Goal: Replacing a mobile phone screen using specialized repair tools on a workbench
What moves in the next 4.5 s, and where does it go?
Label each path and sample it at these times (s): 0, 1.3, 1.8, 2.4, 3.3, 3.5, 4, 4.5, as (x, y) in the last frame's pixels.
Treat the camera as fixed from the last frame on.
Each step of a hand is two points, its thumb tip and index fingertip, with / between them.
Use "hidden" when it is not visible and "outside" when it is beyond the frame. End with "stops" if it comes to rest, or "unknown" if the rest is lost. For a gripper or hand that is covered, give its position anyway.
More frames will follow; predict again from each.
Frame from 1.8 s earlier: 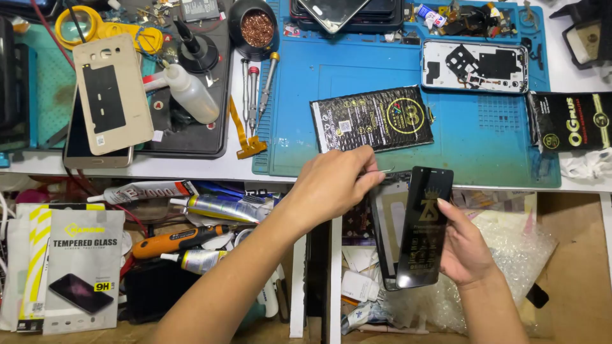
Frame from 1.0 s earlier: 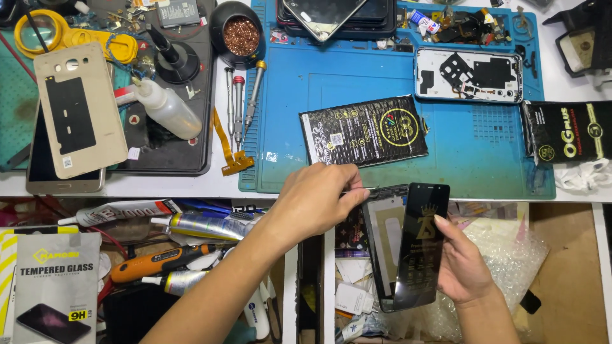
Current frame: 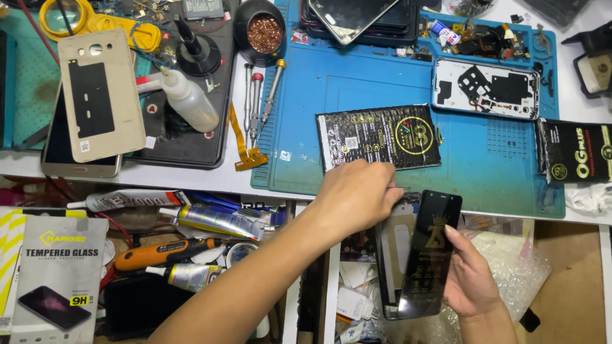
black phone with loose replacement screen: (417, 254) (427, 253) (424, 253) (429, 254) (435, 250) (434, 250) (437, 247) (432, 248)
right hand: (446, 230)/(418, 226) (453, 232)/(428, 223) (451, 232)/(422, 224) (453, 228)/(429, 223) (459, 222)/(435, 218) stops

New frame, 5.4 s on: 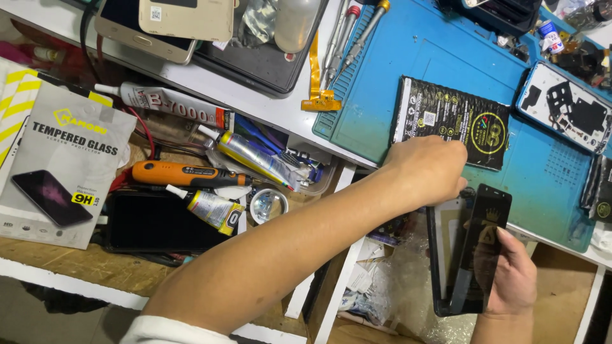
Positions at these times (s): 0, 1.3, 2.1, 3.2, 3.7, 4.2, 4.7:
left hand: (466, 182)/(449, 173) (462, 184)/(437, 183) (464, 181)/(445, 176) (454, 184)/(433, 183) (453, 189)/(435, 188) (455, 193)/(433, 189) (453, 193)/(434, 182)

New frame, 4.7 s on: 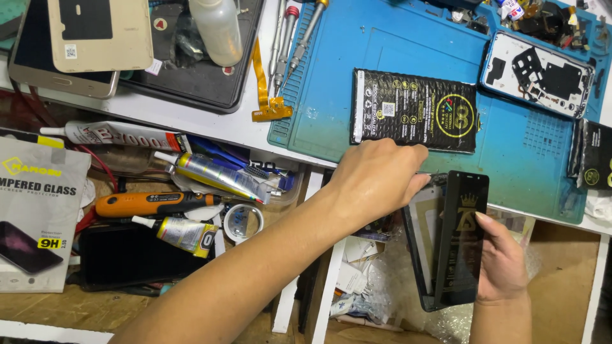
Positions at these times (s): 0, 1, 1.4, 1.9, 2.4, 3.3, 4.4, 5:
thin metal scraping tool: (414, 176) (415, 176) (411, 176) (400, 162) (393, 175) (404, 172) hidden hidden
left hand: (424, 181)/(405, 172) (422, 182)/(400, 176) (418, 182)/(397, 176) (424, 163)/(399, 171) (415, 181)/(384, 181) (418, 177)/(394, 175) (433, 171)/(407, 166) (443, 170)/(422, 164)
right hand: (479, 216)/(450, 205) (476, 215)/(449, 209) (475, 217)/(448, 216) (470, 217)/(445, 215) (472, 218)/(447, 217) (468, 217)/(445, 213) (491, 216)/(461, 210) (497, 217)/(465, 205)

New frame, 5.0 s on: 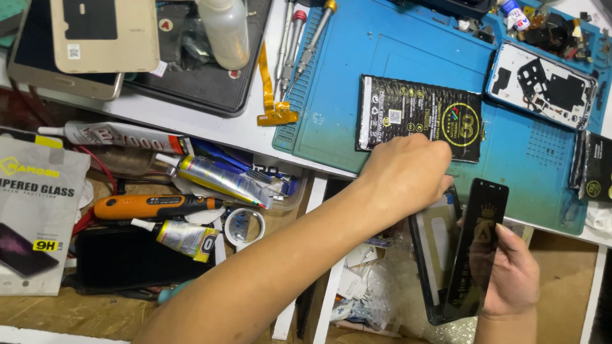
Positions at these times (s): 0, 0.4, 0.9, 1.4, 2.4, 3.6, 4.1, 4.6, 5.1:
black phone with loose replacement screen: (457, 251) (457, 249) (450, 246) (459, 241) (475, 225) (447, 235) (456, 239) (460, 244) (446, 237)
thin metal scraping tool: hidden hidden (312, 185) hidden hidden (158, 230) stops
orange and black rotary tool: (153, 205) (153, 205) (153, 205) (162, 205) (178, 204) (328, 303) (373, 294) (378, 285) (368, 242)
left hand: (449, 180)/(428, 173) (450, 180)/(435, 171) (342, 190)/(310, 210) (214, 201)/(218, 172) (169, 229)/(168, 200) outside/(361, 277) outside/(375, 234) outside/(388, 237) (386, 275)/(401, 223)
right hand: (501, 227)/(469, 215) (499, 223)/(469, 212) (492, 223)/(463, 216) (500, 221)/(468, 213) (519, 213)/(494, 197) (487, 217)/(459, 216) (498, 221)/(472, 220) (506, 227)/(476, 221) (494, 218)/(460, 210)

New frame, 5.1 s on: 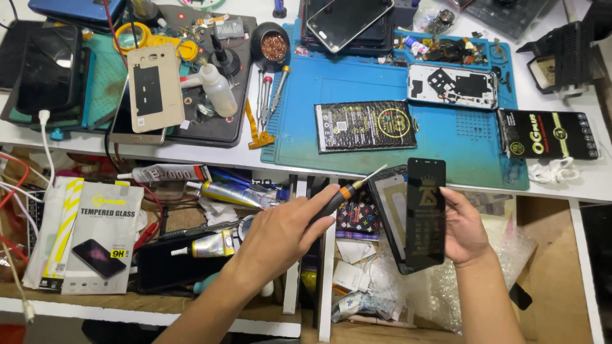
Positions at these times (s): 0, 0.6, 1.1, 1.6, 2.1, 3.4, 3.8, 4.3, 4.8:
black phone with loose replacement screen: (412, 215) (414, 217) (418, 217) (419, 216) (425, 215) (412, 217) (405, 219) (404, 220) (405, 215)
orange and black rotary tool: (323, 207) (297, 194) (298, 196) (297, 196) (302, 197) (258, 197) (289, 205) (293, 205) (263, 186)
left hand: (329, 219)/(337, 186) (338, 202)/(337, 184) (343, 198)/(342, 182) (331, 190)/(345, 178) (332, 189)/(350, 179) (303, 216)/(305, 184) (311, 232)/(314, 202) (313, 231)/(315, 203) (265, 247)/(245, 195)
right hand: (445, 191)/(416, 190) (444, 191)/(416, 193) (445, 191)/(418, 191) (445, 189)/(419, 189) (450, 189)/(426, 188) (440, 194)/(414, 194) (433, 197)/(408, 197) (430, 198)/(405, 195) (433, 194)/(409, 194)

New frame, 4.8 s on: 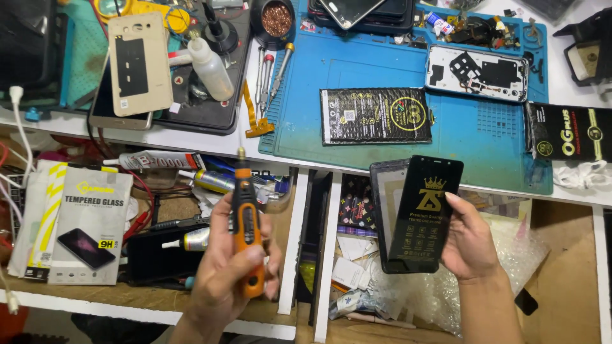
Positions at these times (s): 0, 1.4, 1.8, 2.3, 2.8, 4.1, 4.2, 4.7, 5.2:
black phone with loose replacement screen: (415, 215) (434, 199) (446, 199) (445, 205) (387, 230) (396, 230) (397, 230) (400, 228) (427, 253)
orange and black rotary tool: (248, 232) (291, 250) (296, 126) (249, 154) stops
green rubber air blower: (192, 283) (192, 283) (214, 285) (240, 289) (270, 206) (388, 192) (386, 167) (393, 173) (408, 338)
left hand: (261, 253)/(242, 191) (300, 271)/(255, 194) (285, 152)/(289, 113) (245, 308)/(247, 275) (189, 162)/(269, 182) (387, 117)/(368, 157) (379, 90)/(361, 135) (384, 98)/(366, 140) (450, 212)/(416, 231)
right hand: (449, 194)/(421, 193) (468, 189)/(430, 179) (483, 190)/(452, 177) (484, 194)/(458, 181) (423, 204)/(393, 206) (433, 202)/(419, 199) (434, 203)/(418, 201) (437, 203)/(421, 200) (476, 217)/(453, 217)

